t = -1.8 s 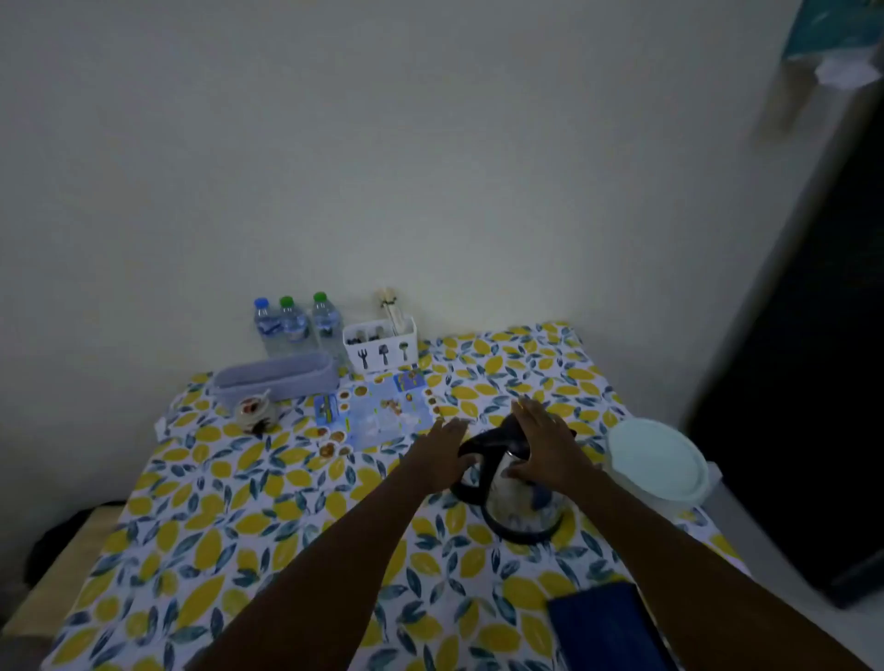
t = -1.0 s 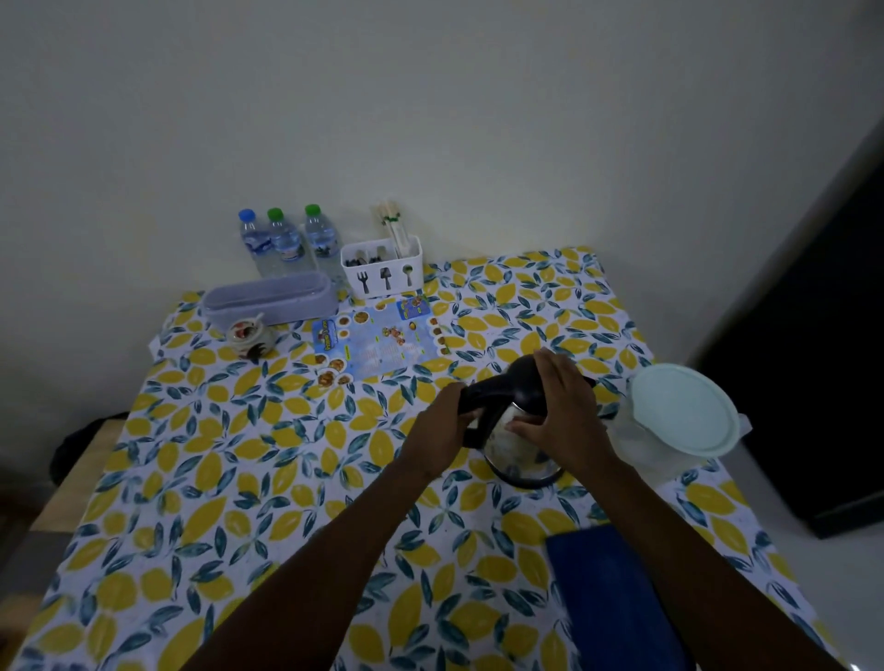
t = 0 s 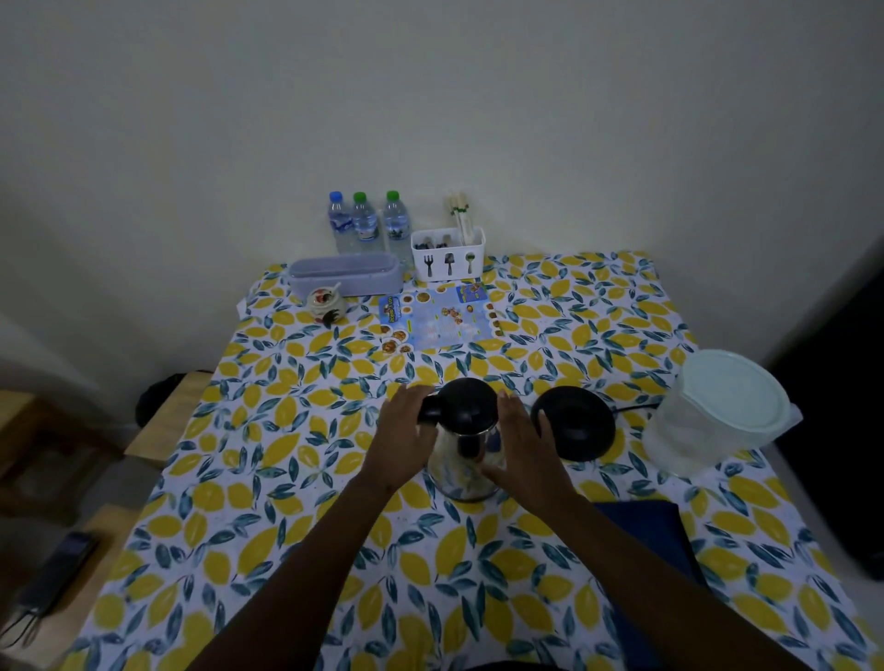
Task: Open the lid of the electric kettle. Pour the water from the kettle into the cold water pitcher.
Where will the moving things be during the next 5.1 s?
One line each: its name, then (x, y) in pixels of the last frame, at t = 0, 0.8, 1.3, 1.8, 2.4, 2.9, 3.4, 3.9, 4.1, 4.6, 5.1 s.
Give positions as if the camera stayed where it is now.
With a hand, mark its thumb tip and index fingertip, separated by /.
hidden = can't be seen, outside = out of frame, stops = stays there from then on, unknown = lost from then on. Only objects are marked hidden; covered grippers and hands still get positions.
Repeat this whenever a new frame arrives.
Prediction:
clear plastic pitcher with mint lid: (714, 414) (714, 414) (714, 414) (714, 414) (714, 414) (712, 407) (705, 415) (655, 409) (617, 389) (567, 363) (551, 372)
left hand: (430, 417)/(432, 391) (472, 397)/(460, 370) (398, 396)/(400, 376) (441, 418)/(435, 385) (700, 454)/(706, 416) (742, 452)/(754, 390) (723, 450)/(757, 403) (678, 445)/(702, 370) (633, 425)/(653, 346) (578, 407)/(566, 324) (563, 417)/(533, 341)
right hand: (475, 465)/(503, 400) (477, 462)/(505, 400) (477, 463)/(506, 398) (513, 478)/(537, 419) (747, 505)/(781, 474) (786, 396)/(767, 414) (764, 408)/(778, 435) (703, 365)/(733, 401) (657, 340)/(679, 372) (579, 306)/(608, 319) (550, 321)/(591, 327)

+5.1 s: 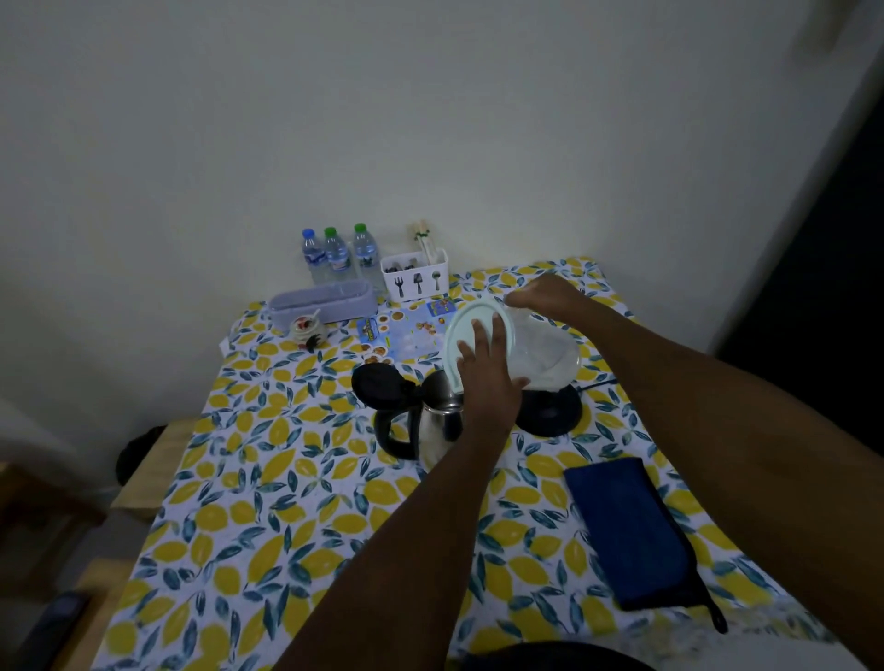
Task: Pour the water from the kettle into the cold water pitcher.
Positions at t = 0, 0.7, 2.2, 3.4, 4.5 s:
clear plastic pitcher with mint lid: (514, 350) (511, 348) (511, 349) (617, 378) (650, 377)
left hand: (527, 382)/(493, 321) (525, 381)/(483, 322) (519, 383)/(480, 324) (629, 391)/(654, 343) (653, 393)/(659, 361)
right hand: (506, 304)/(538, 303) (498, 303)/(526, 308) (497, 304)/(527, 310) (664, 345)/(672, 361) (710, 364)/(705, 357)

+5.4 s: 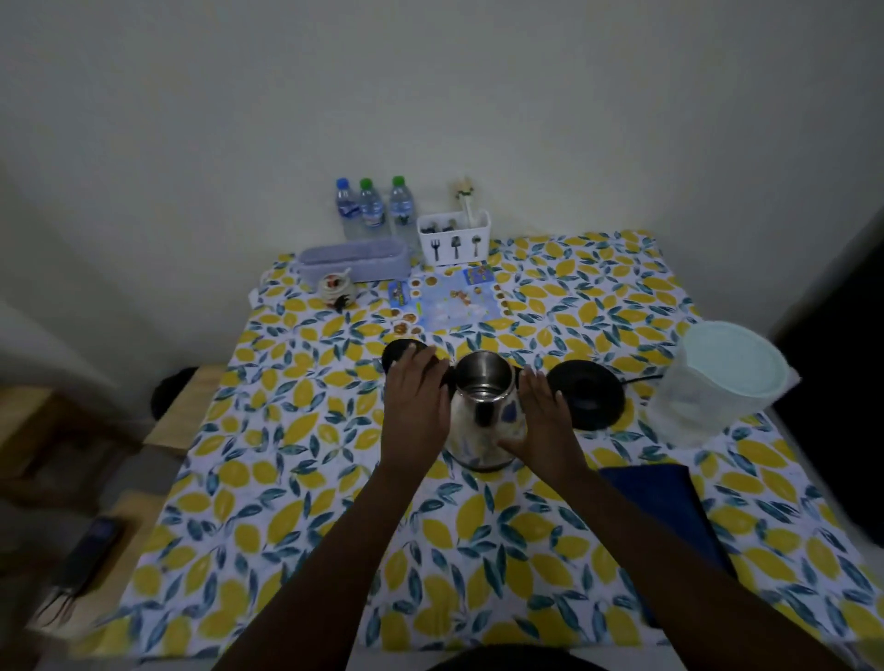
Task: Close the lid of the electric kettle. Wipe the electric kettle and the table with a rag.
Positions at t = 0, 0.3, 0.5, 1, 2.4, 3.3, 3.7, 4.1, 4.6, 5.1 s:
blue rag with black trim: (668, 515) (668, 515) (668, 515) (668, 515) (664, 513) (503, 382) (505, 382) (514, 381) (549, 400) (518, 416)
left hand: (441, 384)/(435, 356) (435, 381)/(393, 342) (475, 380)/(475, 344) (494, 386)/(488, 356) (588, 497)/(592, 473) (487, 382)/(465, 380) (485, 387)/(465, 372) (484, 389)/(461, 375) stops
right hand: (492, 437)/(524, 374) (487, 428)/(526, 367) (494, 428)/(527, 366) (496, 422)/(528, 365) (655, 521)/(650, 498) (485, 350)/(488, 345) (500, 388)/(507, 360) (499, 338)/(502, 355) (553, 373)/(542, 384) (531, 398)/(520, 398)

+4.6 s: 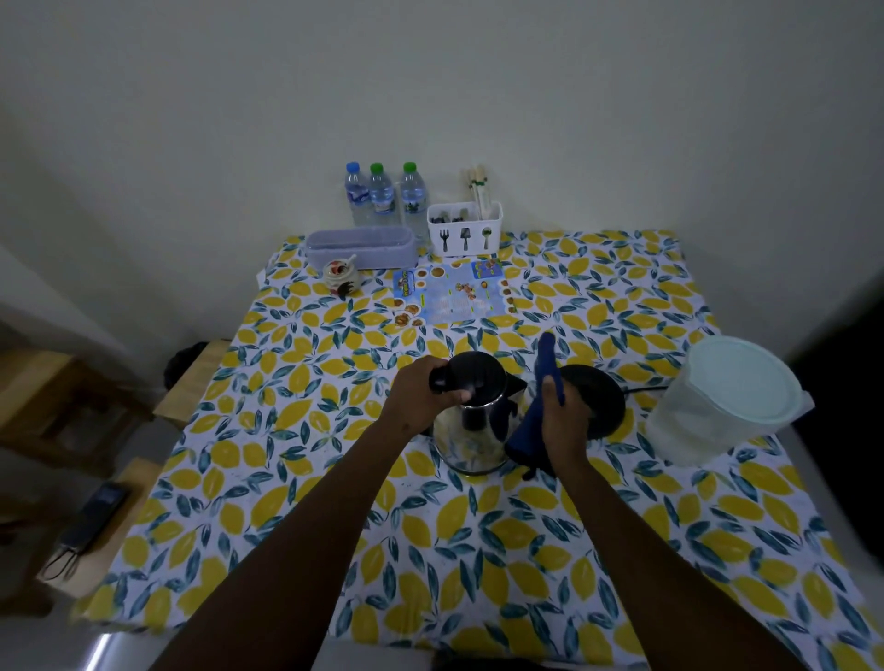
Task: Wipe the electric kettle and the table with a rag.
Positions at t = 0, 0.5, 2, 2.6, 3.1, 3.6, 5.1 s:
steel electric kettle with black lid and handle: (471, 414) (466, 411) (472, 377) (469, 354) stops
blue rag with black trim: (537, 410) (505, 421) (530, 419) (520, 431) (499, 444) (452, 474) (463, 513)
left hand: (467, 396)/(447, 370) (465, 396)/(446, 369) (425, 366)/(424, 360) (420, 367)/(413, 345) (396, 481)/(391, 456) (392, 527)/(382, 493) (392, 545)/(369, 502)
right hand: (545, 380)/(535, 390) (522, 403)/(512, 402) (536, 424)/(532, 412) (486, 447)/(503, 416) (475, 459)/(475, 435) (444, 506)/(431, 481) (465, 552)/(450, 519)

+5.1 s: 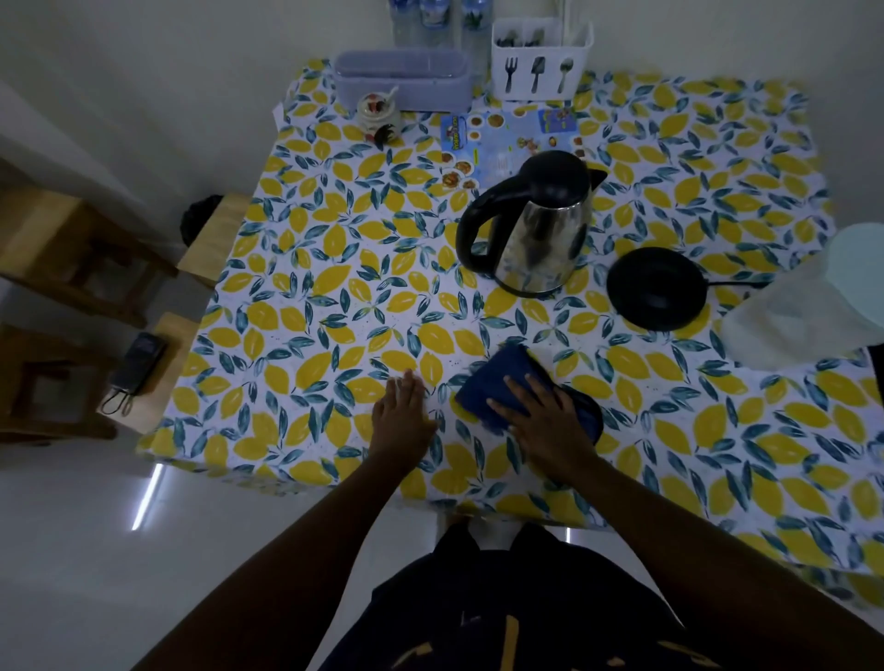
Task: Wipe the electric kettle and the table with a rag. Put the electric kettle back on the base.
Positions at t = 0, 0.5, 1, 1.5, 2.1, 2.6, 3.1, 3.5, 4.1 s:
blue rag with black trim: (519, 396) (594, 343) (594, 355) (514, 357) (598, 392) (678, 436) stops
left hand: (439, 417)/(415, 375) (471, 432)/(452, 378) (470, 431)/(452, 377) (441, 434)/(420, 390) (484, 437)/(476, 396) (571, 441)/(569, 395) (574, 449)/(564, 399) (572, 385)/(561, 342) (499, 219)/(501, 174)
right hand: (512, 430)/(498, 398) (564, 358)/(574, 328) (569, 365)/(576, 333) (487, 379)/(483, 348) (584, 419)/(583, 377) (641, 444)/(659, 410) (638, 450)/(652, 415) (614, 388)/(629, 350) (543, 238)/(572, 156)

